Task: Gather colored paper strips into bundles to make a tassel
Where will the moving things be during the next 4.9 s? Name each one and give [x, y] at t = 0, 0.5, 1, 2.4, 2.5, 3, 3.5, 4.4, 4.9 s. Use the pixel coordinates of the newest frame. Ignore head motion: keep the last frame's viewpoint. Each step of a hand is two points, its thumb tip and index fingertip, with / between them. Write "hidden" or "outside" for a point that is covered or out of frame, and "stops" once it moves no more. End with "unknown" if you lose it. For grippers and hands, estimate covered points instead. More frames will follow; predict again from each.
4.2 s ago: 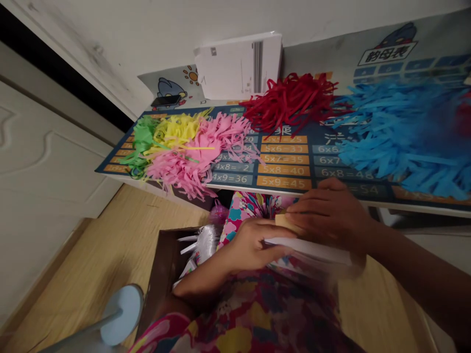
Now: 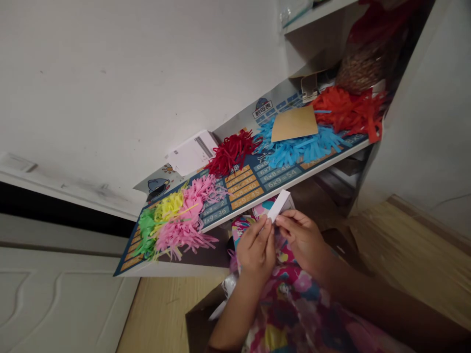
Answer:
clear packet with printed white card: [277, 211] [277, 215] [275, 217] [277, 215] [277, 216] [276, 215] [273, 222] [276, 253] outside
left hand: [269, 231]/[274, 222] [270, 233]/[275, 221] [268, 236]/[278, 222] [271, 234]/[278, 220] [270, 234]/[277, 219] [269, 233]/[275, 219] [266, 235]/[266, 221] [237, 283]/[230, 255] outside
right hand: [277, 217]/[280, 219] [277, 218]/[281, 221] [277, 217]/[281, 220] [280, 218]/[285, 213] [280, 218]/[284, 214] [277, 219]/[282, 216] [278, 211]/[276, 200] [263, 231]/[265, 219] unknown

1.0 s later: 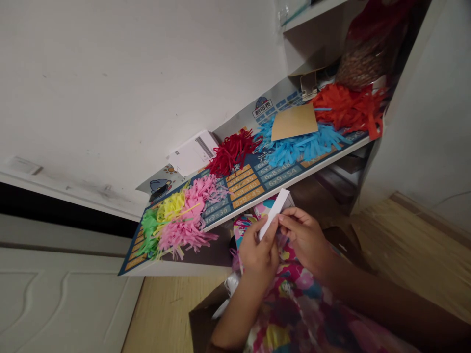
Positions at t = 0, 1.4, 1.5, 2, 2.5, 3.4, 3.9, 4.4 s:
clear packet with printed white card: [275, 215] [277, 213] [277, 214] [277, 213] [273, 220] [277, 250] outside outside
left hand: [268, 234]/[278, 219] [272, 231]/[278, 218] [271, 232]/[277, 217] [269, 231]/[275, 217] [267, 233]/[266, 219] [239, 280]/[231, 253] outside [223, 333]/[220, 332]
right hand: [277, 215]/[281, 218] [280, 216]/[285, 211] [280, 216]/[284, 211] [277, 217]/[282, 214] [279, 209]/[276, 198] [264, 229]/[266, 217] unknown

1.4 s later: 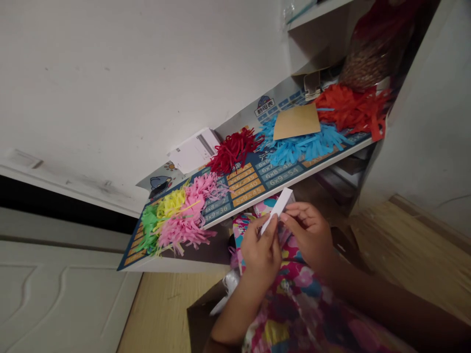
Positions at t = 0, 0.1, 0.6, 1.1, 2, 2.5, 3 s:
clear packet with printed white card: [278, 212] [278, 212] [277, 211] [274, 218] [277, 249] outside outside
left hand: [272, 230]/[279, 216] [271, 230]/[278, 216] [270, 229]/[276, 215] [267, 231]/[267, 217] [238, 277]/[231, 251] outside [220, 330]/[218, 329]
right hand: [281, 214]/[285, 210] [281, 215]/[285, 210] [278, 215]/[282, 212] [279, 208]/[277, 197] [264, 228]/[266, 216] unknown

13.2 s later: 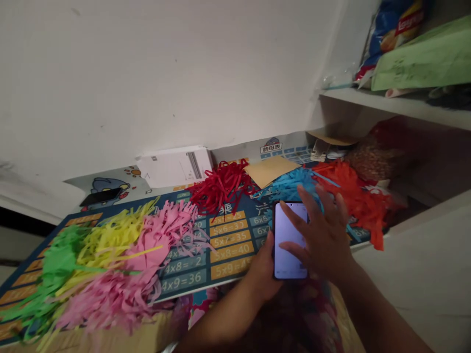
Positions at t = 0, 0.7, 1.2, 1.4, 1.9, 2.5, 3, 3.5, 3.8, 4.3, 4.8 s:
black smartphone: [291, 240] [278, 236] [279, 234] [280, 236] [279, 236] [277, 236] [270, 232] [270, 232] [270, 232] [274, 234] [273, 235]
left hand: [272, 229]/[294, 229] [257, 224]/[284, 227] [257, 225]/[284, 225] [258, 227]/[283, 225] [257, 227]/[285, 229] [254, 227]/[283, 230] [248, 225]/[280, 227] [249, 223]/[279, 224] [250, 223]/[278, 225] [252, 225]/[281, 223] [252, 225]/[282, 225]
right hand: [277, 240]/[281, 205] [294, 262]/[290, 251] [289, 281]/[287, 262] [280, 274]/[287, 251] [294, 288]/[293, 276] [293, 284]/[294, 271] [283, 290]/[279, 282] [291, 290]/[287, 290] [294, 284]/[289, 290] [278, 279]/[285, 267] [290, 276]/[290, 275]

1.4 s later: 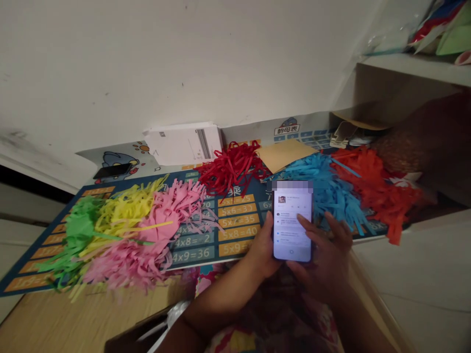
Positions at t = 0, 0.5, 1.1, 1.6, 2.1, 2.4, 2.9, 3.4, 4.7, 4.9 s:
black smartphone: [293, 222] [292, 222] [289, 222] [283, 217] [283, 217] [283, 217] [286, 219] stops
left hand: [269, 211]/[297, 212] [268, 211]/[299, 215] [265, 210]/[297, 216] [259, 208]/[295, 213] [260, 206]/[294, 210] [261, 207]/[293, 210] [264, 209]/[295, 209] [264, 208]/[297, 211] [267, 212]/[297, 213] [267, 210]/[295, 211]
right hand: [291, 259]/[302, 238] [306, 273]/[306, 262] [305, 270]/[308, 258] [294, 275]/[289, 266] [302, 275]/[297, 274] [306, 270]/[298, 274] [290, 263]/[298, 253] [302, 262]/[302, 261] [298, 262]/[298, 259] [312, 255]/[311, 249]

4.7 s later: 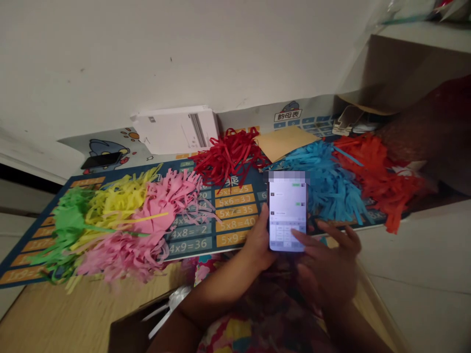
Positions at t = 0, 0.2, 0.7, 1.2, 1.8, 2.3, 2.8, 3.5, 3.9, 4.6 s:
right hand: [298, 253]/[297, 250] [312, 247]/[311, 240] [313, 249]/[312, 248] [306, 259]/[300, 257] [302, 259]/[296, 254] [295, 256]/[294, 255] [292, 256]/[291, 252] [309, 258]/[304, 257] [288, 256]/[287, 249] [291, 257]/[289, 255]

